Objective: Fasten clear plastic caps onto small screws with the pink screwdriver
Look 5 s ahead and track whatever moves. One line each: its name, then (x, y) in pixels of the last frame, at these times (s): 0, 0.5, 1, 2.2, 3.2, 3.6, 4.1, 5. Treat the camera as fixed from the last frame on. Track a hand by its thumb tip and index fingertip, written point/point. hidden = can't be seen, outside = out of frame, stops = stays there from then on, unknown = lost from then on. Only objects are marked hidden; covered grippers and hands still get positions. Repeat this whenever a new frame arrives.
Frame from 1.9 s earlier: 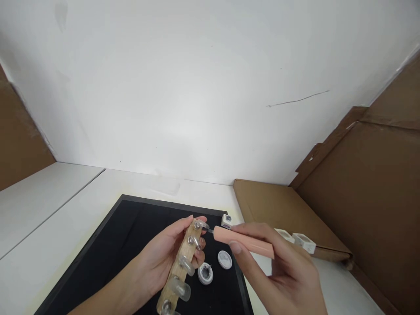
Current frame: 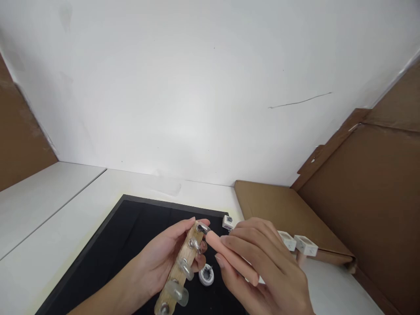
pink-handled brush tool: (229, 255) (236, 259) (250, 264) (245, 264) (246, 258) (250, 261) (253, 263) (255, 260)
left hand: (197, 219)/(206, 222) (195, 219)/(205, 220) (194, 218)/(203, 219) (195, 218)/(209, 222) (204, 219)/(213, 226) (200, 219)/(211, 226) (199, 220)/(210, 227) (196, 218)/(206, 222)
right hand: (227, 242)/(220, 247) (232, 245)/(227, 254) (240, 248)/(236, 255) (238, 253)/(234, 256) (242, 256)/(237, 254) (243, 256)/(240, 255) (245, 256)/(244, 256) (248, 250)/(246, 253)

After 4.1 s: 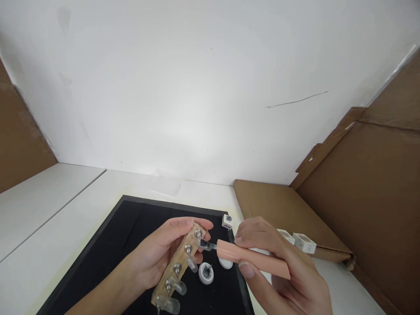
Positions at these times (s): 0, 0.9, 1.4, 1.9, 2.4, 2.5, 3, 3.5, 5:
pink-handled brush tool: (249, 258) (250, 255) (234, 253) (230, 255) (235, 258) (235, 258) (257, 271) (248, 264) (257, 264)
left hand: (197, 218)/(208, 225) (194, 216)/(205, 220) (193, 219)/(201, 220) (192, 218)/(201, 218) (192, 217)/(199, 217) (192, 217)/(200, 217) (195, 216)/(204, 220) (195, 217)/(205, 220) (202, 225)/(210, 233)
right hand: (242, 251)/(240, 251) (244, 246)/(242, 248) (231, 247)/(223, 244) (227, 247)/(219, 249) (231, 247)/(224, 250) (231, 247)/(226, 253) (249, 256)/(244, 260) (243, 253)/(237, 259) (247, 253)/(250, 261)

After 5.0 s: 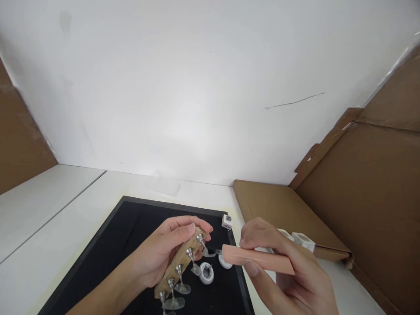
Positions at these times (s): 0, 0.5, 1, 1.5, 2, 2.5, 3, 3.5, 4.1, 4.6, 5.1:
wooden stand with clear nail tips: (180, 264) (178, 265) (179, 266) (178, 265) (176, 262) (178, 261) (179, 261) (179, 259) (178, 258) stops
pink-handled brush tool: (253, 259) (264, 260) (241, 268) (244, 268) (250, 268) (227, 264) (229, 267) (228, 270) (229, 275) (237, 280) (219, 269)
left hand: (201, 223)/(209, 230) (195, 219)/(206, 225) (197, 219)/(206, 222) (196, 218)/(205, 221) (193, 216)/(203, 219) (191, 213)/(201, 213) (192, 213)/(202, 214) (192, 210)/(201, 211) (190, 207)/(199, 210) (188, 207)/(198, 208) (187, 207)/(195, 207)
right hand: (244, 249)/(246, 256) (253, 251)/(254, 258) (236, 257)/(229, 262) (234, 251)/(230, 260) (242, 253)/(239, 263) (223, 255)/(217, 259) (226, 256)/(220, 256) (224, 259)/(215, 262) (225, 266)/(216, 273) (227, 263)/(220, 270) (215, 258)/(204, 252)

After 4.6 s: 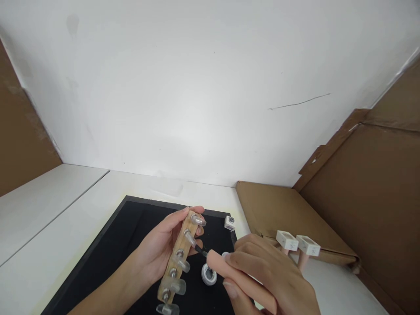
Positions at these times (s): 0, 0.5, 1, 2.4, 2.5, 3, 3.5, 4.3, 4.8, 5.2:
pink-handled brush tool: (238, 279) (220, 268) (221, 271) (230, 269) (229, 261) (216, 252) (214, 250) (218, 254) (238, 260) (228, 258)
left hand: (191, 208)/(200, 209) (189, 207)/(198, 207) (189, 207)/(197, 206) (186, 208)/(192, 205) (186, 207)/(193, 206) (189, 209)/(194, 210) (189, 209)/(194, 208) (185, 206)/(193, 205) (189, 206)/(197, 207) (193, 210)/(201, 212)
right hand: (229, 263)/(222, 269) (217, 257)/(206, 251) (218, 260)/(204, 248) (228, 260)/(212, 252) (229, 258)/(209, 246) (224, 254)/(203, 246) (221, 252)/(202, 247) (225, 255)/(204, 246) (234, 252)/(227, 255) (225, 253)/(216, 258)

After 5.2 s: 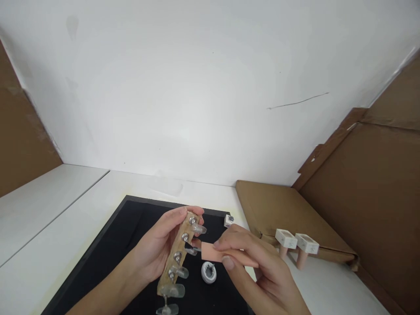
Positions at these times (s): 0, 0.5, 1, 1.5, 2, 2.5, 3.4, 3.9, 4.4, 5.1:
wooden stand with clear nail tips: (178, 254) (178, 249) (178, 245) (181, 249) (180, 245) (183, 250) (184, 244) stops
pink-handled brush tool: (226, 255) (223, 251) (223, 250) (224, 240) (229, 238) (229, 253) (218, 237) (222, 240) (221, 243) (222, 239)
left hand: (192, 209)/(199, 211) (191, 211)/(200, 214) (189, 211)/(198, 215) (196, 208)/(201, 212) (191, 207)/(199, 208) (199, 212)/(207, 216) (193, 208)/(203, 210) (194, 207)/(202, 208) stops
right hand: (223, 250)/(214, 255) (222, 239)/(213, 253) (222, 239)/(214, 254) (223, 234)/(215, 244) (228, 237)/(218, 244) (228, 248)/(218, 258) (215, 232)/(208, 236) (219, 232)/(211, 242) (219, 233)/(213, 247) (218, 231)/(210, 241)

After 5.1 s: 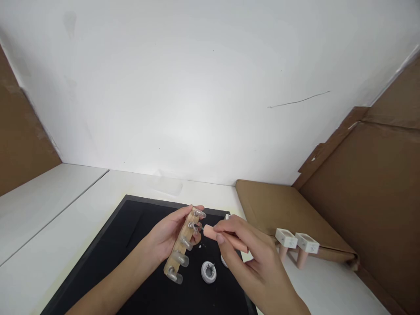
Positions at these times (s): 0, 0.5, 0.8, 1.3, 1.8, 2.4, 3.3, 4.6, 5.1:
pink-handled brush tool: (224, 237) (220, 243) (224, 234) (218, 237) (218, 239) (218, 242) (208, 238) (217, 250) (221, 260)
right hand: (220, 230)/(212, 239) (220, 235)/(214, 249) (221, 224)/(215, 236) (214, 227)/(208, 241) (214, 229)/(209, 243) (216, 231)/(213, 245) (208, 237)/(198, 232) (216, 247)/(202, 253) (218, 254)/(213, 270)

